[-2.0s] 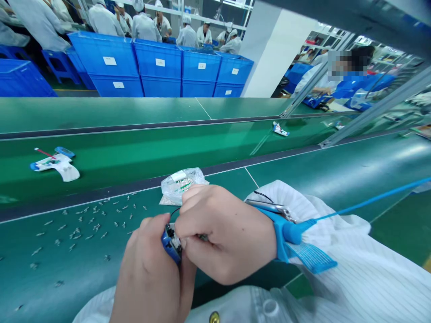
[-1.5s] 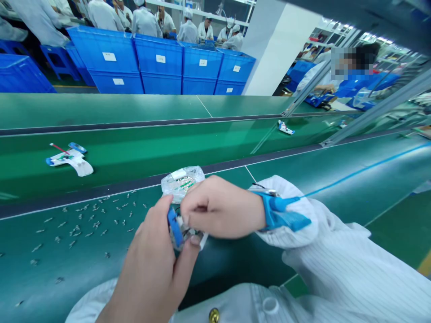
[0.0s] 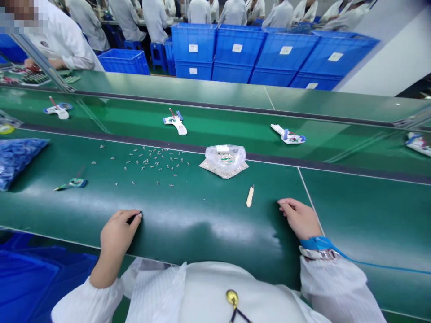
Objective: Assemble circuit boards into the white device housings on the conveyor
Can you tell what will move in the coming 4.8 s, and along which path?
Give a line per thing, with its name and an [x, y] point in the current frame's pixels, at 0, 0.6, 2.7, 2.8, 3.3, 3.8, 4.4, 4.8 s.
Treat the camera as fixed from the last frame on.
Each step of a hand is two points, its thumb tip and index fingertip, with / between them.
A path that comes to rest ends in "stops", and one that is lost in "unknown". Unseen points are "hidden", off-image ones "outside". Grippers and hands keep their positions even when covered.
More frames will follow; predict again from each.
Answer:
white and blue device housing with circuit board: [175, 122] [175, 122] [213, 167] [209, 170] [214, 191] [205, 191] [201, 184] [199, 176]
left hand: [138, 213]/[139, 214] [173, 183]/[172, 189] [224, 185]/[214, 171] [234, 188]/[234, 171] [215, 166]/[212, 160] [220, 179]/[214, 168] [212, 157]/[209, 158] [217, 159]/[212, 157]
right hand: [279, 201]/[277, 205] [278, 198]/[275, 205] [231, 174]/[230, 147] [230, 182]/[228, 149] [222, 192]/[215, 172] [219, 173]/[221, 184] [226, 171]/[215, 173] [209, 187]/[203, 186]

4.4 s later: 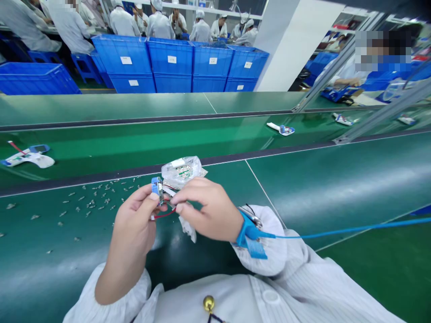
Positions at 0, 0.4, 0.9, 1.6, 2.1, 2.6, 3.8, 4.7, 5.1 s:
white and blue device housing with circuit board: [172, 203] [167, 196] [170, 216] [195, 223] [192, 221] [193, 225] [195, 225] [182, 211] [178, 213]
left hand: [161, 189]/[160, 188] [167, 190]/[164, 185] [173, 196]/[169, 191] [169, 206]/[174, 203] [173, 220]/[178, 198] [173, 226]/[179, 200] [189, 224]/[186, 198] [174, 211]/[166, 195] [173, 212]/[169, 197]
right hand: [178, 199]/[170, 203] [169, 218]/[164, 217] [175, 224]/[174, 237] [183, 210]/[186, 217] [192, 211]/[195, 229] [193, 214]/[200, 233] [197, 215]/[203, 233] [189, 211]/[179, 224] [189, 214]/[184, 229]

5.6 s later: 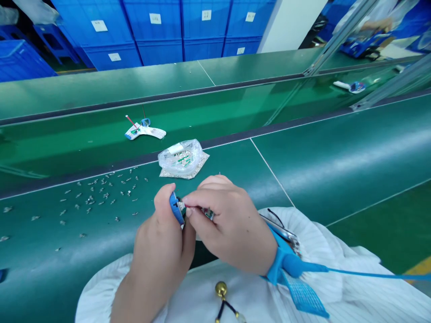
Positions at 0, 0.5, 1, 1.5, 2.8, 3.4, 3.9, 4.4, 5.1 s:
white and blue device housing with circuit board: [182, 210] [188, 213] [188, 219] [187, 217] [252, 86] stops
white and blue device housing with circuit board: [145, 130] [145, 130] [145, 130] [145, 130] [189, 120] [209, 177] [188, 194] [185, 212] [181, 203]
left hand: [183, 215]/[177, 190] [191, 219]/[186, 192] [195, 228]/[194, 199] [193, 236]/[192, 207] [195, 216]/[200, 208] [190, 187]/[184, 165] [173, 203]/[166, 180] [193, 216]/[180, 205] [161, 183]/[175, 189]
right hand: [192, 205]/[186, 217] [193, 204]/[189, 214] [197, 207]/[200, 230] [203, 219]/[211, 245] [193, 123]/[195, 121] [215, 212]/[197, 204] [193, 200]/[187, 188] [174, 213]/[185, 218] [178, 205]/[163, 203]

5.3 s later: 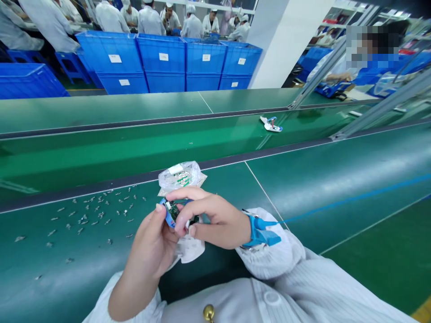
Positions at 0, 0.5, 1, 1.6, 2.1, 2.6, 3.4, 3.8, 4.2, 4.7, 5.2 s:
white and blue device housing with circuit board: [185, 228] [190, 233] [189, 234] [192, 237] [194, 239] [192, 244] [198, 244] [194, 240] [191, 243] [191, 241] [260, 129]
left hand: [165, 206]/[175, 211] [176, 204]/[183, 210] unknown
right hand: [182, 232]/[177, 236] [188, 206]/[189, 217] [188, 212]/[194, 229] [196, 218]/[203, 238] [198, 221]/[210, 240] [199, 230]/[215, 246] [209, 236]/[224, 253] [203, 233]/[211, 257] [203, 234]/[219, 259] [198, 226]/[207, 249] [241, 140]/[239, 142]

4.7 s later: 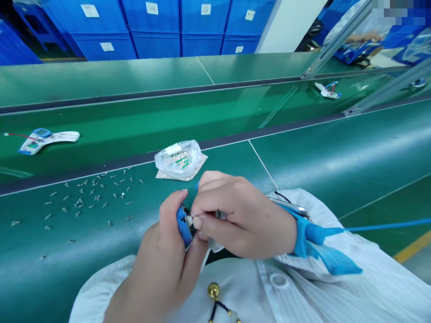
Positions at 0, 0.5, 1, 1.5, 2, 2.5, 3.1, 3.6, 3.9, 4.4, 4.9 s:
white and blue device housing with circuit board: [193, 226] [358, 100] stops
white and blue device housing with circuit board: [46, 139] [46, 139] [46, 139] [46, 139] [46, 139] [46, 139] [46, 139] [124, 109] [140, 89] [222, 198] [208, 211]
left hand: [196, 223]/[189, 187] [169, 221]/[172, 214] [174, 215]/[177, 218] [180, 194]/[182, 195] [182, 211]/[181, 212] [180, 183]/[181, 187] [152, 133]/[145, 126] [153, 129]/[147, 125] [151, 139]/[151, 142] [178, 246]/[196, 248] [194, 221]/[193, 203]
right hand: [200, 212]/[210, 236] [246, 115]/[243, 117] [240, 165]/[238, 169] [239, 167]/[236, 171] [238, 167]/[235, 171] [238, 167]/[235, 171] [237, 167]/[235, 173] [236, 166]/[235, 173] [242, 162]/[242, 172] [207, 147]/[177, 173] [191, 182]/[190, 185]

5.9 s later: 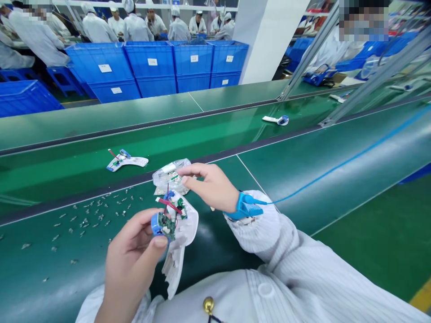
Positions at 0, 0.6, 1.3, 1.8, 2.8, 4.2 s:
white and blue device housing with circuit board: hidden hidden hidden [168, 240] [172, 234] [227, 119]
white and blue device housing with circuit board: [127, 161] [127, 161] [127, 161] [127, 161] [127, 161] [186, 163]
left hand: [167, 229]/[163, 213] [162, 221]/[164, 209] [161, 233]/[168, 214] [167, 231]/[170, 214] [188, 239]/[182, 213] [155, 196]/[159, 202]
right hand: [179, 183]/[175, 185] [176, 196]/[179, 209] [180, 223]/[195, 241] [182, 222]/[202, 233] [190, 228]/[209, 233] [202, 158]/[196, 154]

